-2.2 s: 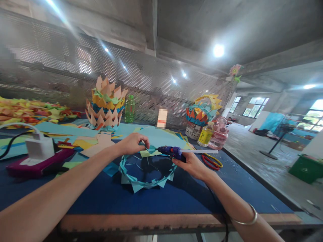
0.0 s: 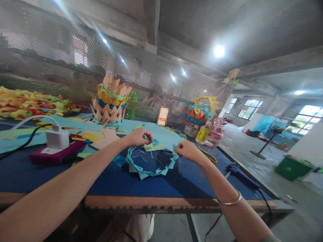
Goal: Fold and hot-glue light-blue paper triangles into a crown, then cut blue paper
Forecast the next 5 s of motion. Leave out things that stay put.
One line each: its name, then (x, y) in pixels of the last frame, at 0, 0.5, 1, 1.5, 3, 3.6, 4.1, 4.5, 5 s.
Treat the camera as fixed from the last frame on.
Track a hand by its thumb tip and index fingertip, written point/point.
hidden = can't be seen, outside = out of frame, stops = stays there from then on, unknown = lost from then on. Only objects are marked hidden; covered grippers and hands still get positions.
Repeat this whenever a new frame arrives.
left hand: (148, 143)/(151, 143) (146, 144)/(151, 144) (147, 147)/(150, 146) (150, 146)/(151, 145) (155, 146)/(158, 147) stops
right hand: (176, 149)/(178, 154) (164, 146)/(163, 144) (164, 146)/(162, 145) (168, 149)/(164, 148) (168, 148)/(165, 148) (167, 149)/(164, 148) (161, 150)/(163, 146) (161, 151)/(163, 147) (163, 148)/(162, 145)

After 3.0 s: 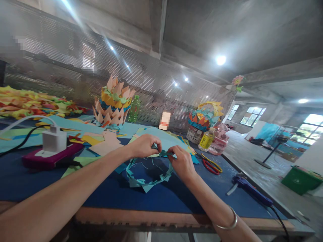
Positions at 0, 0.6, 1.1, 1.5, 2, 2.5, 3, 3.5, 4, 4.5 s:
left hand: (157, 152)/(160, 153) (157, 153)/(160, 154) (158, 150)/(160, 150) (158, 150)/(160, 150) (158, 151)/(161, 151) (157, 155)/(160, 153) (156, 152)/(157, 155) (155, 152)/(157, 152) (154, 153)/(155, 155) (153, 148)/(152, 151)
right hand: (171, 154)/(167, 155) (169, 155)/(166, 155) (163, 156)/(165, 152) (163, 158)/(165, 153) (166, 154)/(164, 150) (164, 155)/(162, 154) (163, 154)/(161, 154) (162, 155)/(161, 154) (160, 156)/(159, 155) (163, 146)/(163, 142)

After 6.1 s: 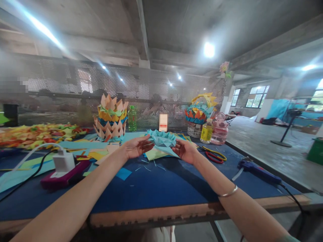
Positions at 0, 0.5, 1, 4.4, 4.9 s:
light-blue paper crown: (162, 139) (160, 134) (157, 131) (164, 141) (161, 138)
right hand: (175, 141)/(174, 139) (170, 142)/(169, 138) (167, 146)/(169, 143) (177, 135)/(171, 138) (176, 135)/(171, 144)

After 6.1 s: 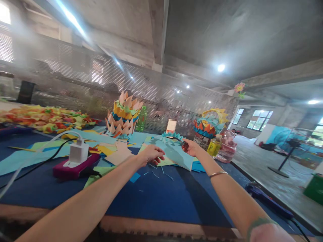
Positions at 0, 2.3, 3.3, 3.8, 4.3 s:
left hand: (167, 156)/(164, 154) (161, 156)/(162, 157) (164, 164)/(168, 163) (161, 158)/(169, 158) (156, 173)/(155, 169)

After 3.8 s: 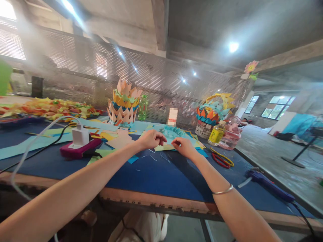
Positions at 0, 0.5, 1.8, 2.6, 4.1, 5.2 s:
bunch of thin light-blue paper scraps: (153, 157) (153, 158) hidden (154, 157) (160, 160) (184, 216)
left hand: (158, 143)/(166, 144) (152, 156)/(152, 153) (158, 156)/(161, 154) (151, 160)/(155, 157) (162, 161)/(163, 158) (188, 209)/(195, 209)
right hand: (174, 145)/(171, 145) (163, 159)/(167, 157) (168, 151)/(167, 152) (164, 153)/(164, 154) (167, 144)/(168, 145) (167, 139)/(170, 144)

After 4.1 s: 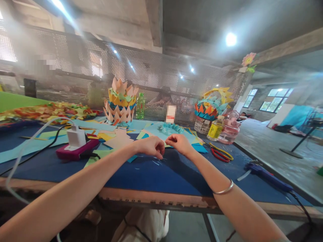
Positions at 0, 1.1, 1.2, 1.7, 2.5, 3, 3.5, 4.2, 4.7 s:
bunch of thin light-blue paper scraps: (159, 157) (185, 211) hidden hidden hidden hidden hidden hidden hidden
left hand: (161, 159)/(162, 156) (188, 204)/(194, 204) (191, 211)/(203, 215) (154, 126)/(156, 127) (156, 142)/(159, 141) (154, 132)/(155, 134) (153, 128)/(155, 131) (154, 139)/(159, 140) (143, 116)/(148, 116)
right hand: (166, 142)/(166, 143) (165, 137)/(169, 142) (165, 137)/(169, 143) (164, 152)/(163, 152) (170, 148)/(172, 139) (173, 142)/(170, 141) (177, 136)/(176, 143) (179, 142)/(172, 141) (186, 139)/(181, 136)

